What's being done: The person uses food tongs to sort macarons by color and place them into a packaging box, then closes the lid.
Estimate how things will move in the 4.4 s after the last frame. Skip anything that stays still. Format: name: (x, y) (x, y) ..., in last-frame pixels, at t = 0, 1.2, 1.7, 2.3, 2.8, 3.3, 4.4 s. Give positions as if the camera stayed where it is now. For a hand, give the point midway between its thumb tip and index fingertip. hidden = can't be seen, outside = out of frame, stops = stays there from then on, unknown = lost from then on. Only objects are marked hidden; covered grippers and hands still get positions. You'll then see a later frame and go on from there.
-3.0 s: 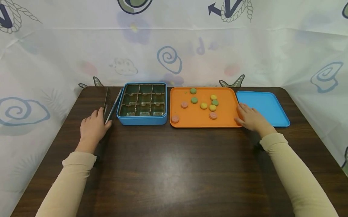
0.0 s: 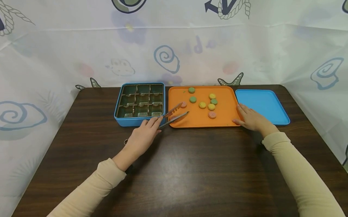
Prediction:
metal food tongs: (167, 119) (168, 121) (170, 121) (160, 109) (133, 92) (119, 93) (126, 94)
left hand: (158, 124) (158, 127) (158, 127) (148, 116) (125, 100) (112, 100) (120, 96)

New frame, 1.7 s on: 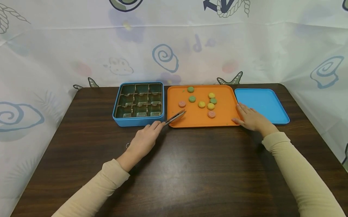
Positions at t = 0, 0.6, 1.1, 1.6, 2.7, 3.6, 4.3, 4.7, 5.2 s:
metal food tongs: (169, 121) (159, 109) (131, 92) (118, 93) (124, 93) (171, 106) (177, 108) stops
left hand: (157, 127) (147, 116) (123, 100) (110, 100) (118, 96) (164, 108) (169, 111) (170, 112) (171, 114)

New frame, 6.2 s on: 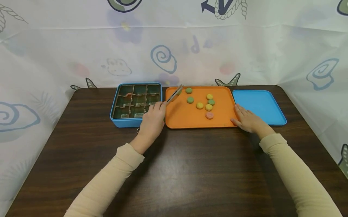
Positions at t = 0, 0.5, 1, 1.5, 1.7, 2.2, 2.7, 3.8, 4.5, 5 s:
metal food tongs: (169, 101) (147, 91) (133, 91) (132, 93) (133, 92) (149, 90) (177, 89) (184, 95) stops
left hand: (160, 108) (137, 99) (124, 100) (124, 99) (126, 97) (142, 94) (170, 92) (178, 98) stops

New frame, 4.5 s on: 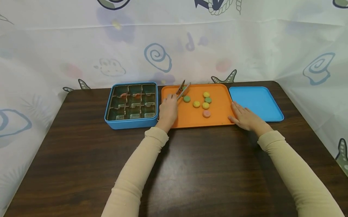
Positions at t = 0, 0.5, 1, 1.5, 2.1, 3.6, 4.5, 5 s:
metal food tongs: (179, 95) (180, 94) (183, 90) (171, 85) (146, 89) (148, 95) (179, 104) (179, 103)
green macaron: (184, 88) (186, 87) (189, 82) (179, 75) (155, 77) hidden (148, 94) (148, 94)
left hand: (172, 100) (173, 99) (175, 94) (163, 90) (139, 94) (141, 99) (171, 107) (172, 106)

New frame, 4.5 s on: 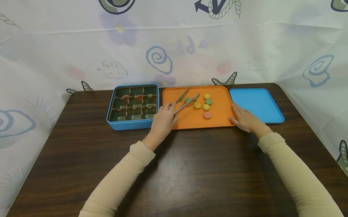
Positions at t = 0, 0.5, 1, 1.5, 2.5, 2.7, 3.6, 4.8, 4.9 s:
metal food tongs: (179, 105) (180, 105) (180, 105) (179, 104) (176, 103) (171, 103) (136, 106) (158, 108) (163, 109)
left hand: (172, 108) (173, 108) (173, 109) (173, 108) (169, 107) (163, 108) (128, 112) (153, 111) (159, 112)

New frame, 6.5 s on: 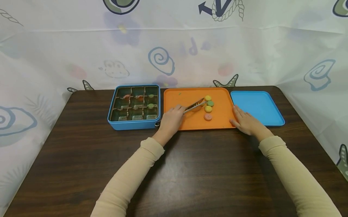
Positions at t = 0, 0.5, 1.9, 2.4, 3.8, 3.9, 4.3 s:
metal food tongs: (188, 109) (188, 109) (131, 105) (123, 110) (171, 113) (176, 114) (190, 119)
yellow macaron: (199, 104) hidden hidden hidden (138, 107) stops
left hand: (181, 112) (181, 112) (124, 110) (117, 113) (163, 116) (168, 118) (182, 121)

